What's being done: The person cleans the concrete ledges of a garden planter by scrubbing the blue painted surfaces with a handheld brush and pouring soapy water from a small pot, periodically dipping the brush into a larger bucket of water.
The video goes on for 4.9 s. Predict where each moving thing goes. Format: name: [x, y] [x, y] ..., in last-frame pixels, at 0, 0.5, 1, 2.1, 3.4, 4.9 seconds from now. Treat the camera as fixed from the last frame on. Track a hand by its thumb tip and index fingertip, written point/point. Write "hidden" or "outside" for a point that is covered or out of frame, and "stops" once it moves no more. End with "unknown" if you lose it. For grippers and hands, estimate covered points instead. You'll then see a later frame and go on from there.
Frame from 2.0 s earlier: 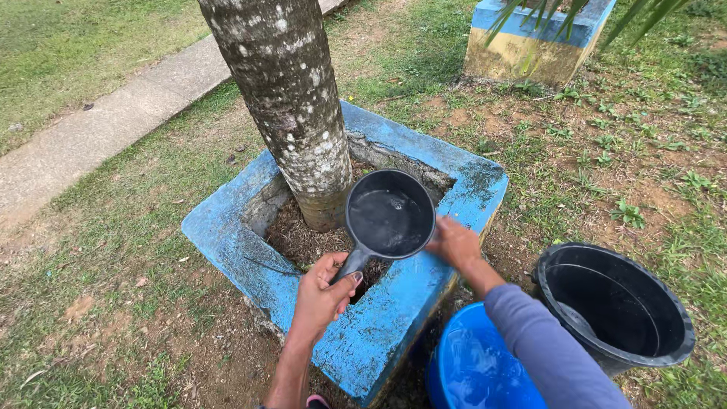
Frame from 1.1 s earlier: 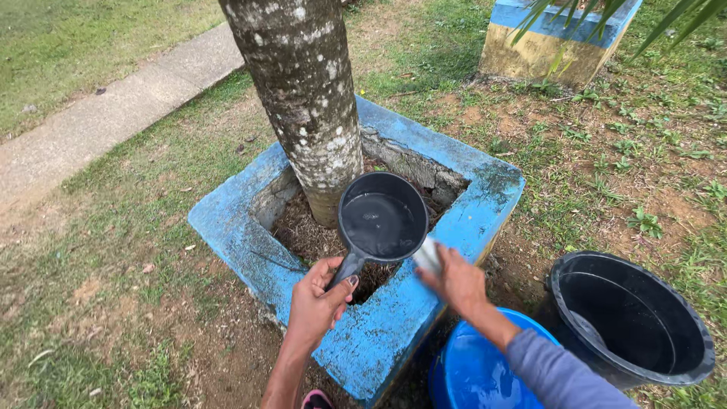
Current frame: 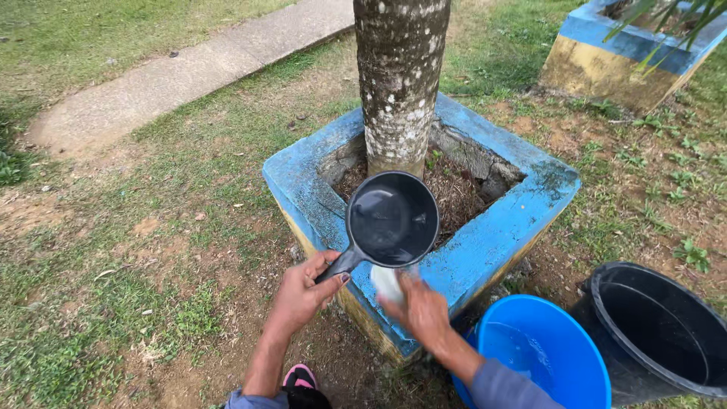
black plastic water dipper: [392, 220] [339, 193] [325, 182] [341, 186] [300, 173] [432, 215]
white scrub brush: [389, 285] [404, 293] [343, 233] hidden [358, 220] [488, 252]
left hand: [344, 274]/[343, 257] [315, 250]/[313, 241] [310, 239]/[305, 226] [313, 242]/[308, 228] [299, 221]/[296, 217] [401, 263]/[396, 260]
right hand: [384, 292]/[403, 269] [399, 313]/[405, 274] [336, 248]/[346, 224] [355, 224]/[368, 207] [348, 232]/[368, 208] [477, 264]/[498, 236]

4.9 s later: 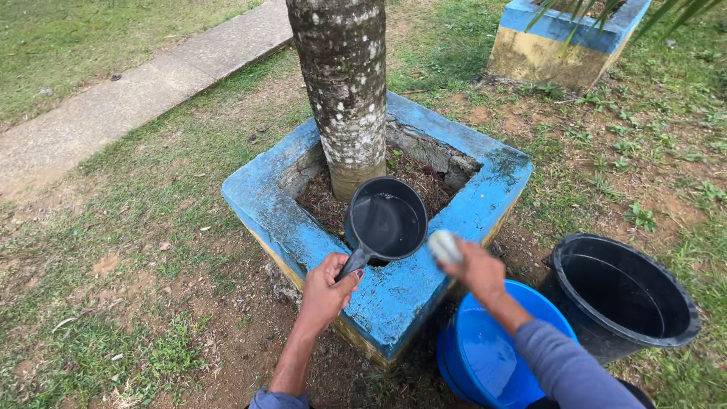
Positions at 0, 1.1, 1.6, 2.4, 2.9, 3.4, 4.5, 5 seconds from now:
black plastic water dipper: [385, 220] [447, 227] [526, 310] [536, 319] [604, 270] [551, 253] [556, 250] [554, 231]
white scrub brush: [446, 249] [506, 276] [560, 262] [642, 277] [651, 269] [683, 225] outside outside
large black bucket: [620, 295] [620, 295] [620, 295] [591, 304] [577, 289] [657, 247] [649, 267] [655, 326]
left hand: [360, 273]/[355, 270] [424, 282]/[418, 279] [488, 341]/[479, 334] [501, 343]/[501, 327] [576, 265]/[563, 257] [542, 267]/[531, 267] [536, 274]/[533, 272] [525, 272]/[520, 266]
right hand: [437, 262]/[454, 232] [497, 276]/[499, 278] [551, 270]/[564, 247] [634, 269]/[659, 273] [655, 258]/[641, 265] [675, 223]/[687, 221] outside [711, 332]/[720, 356]

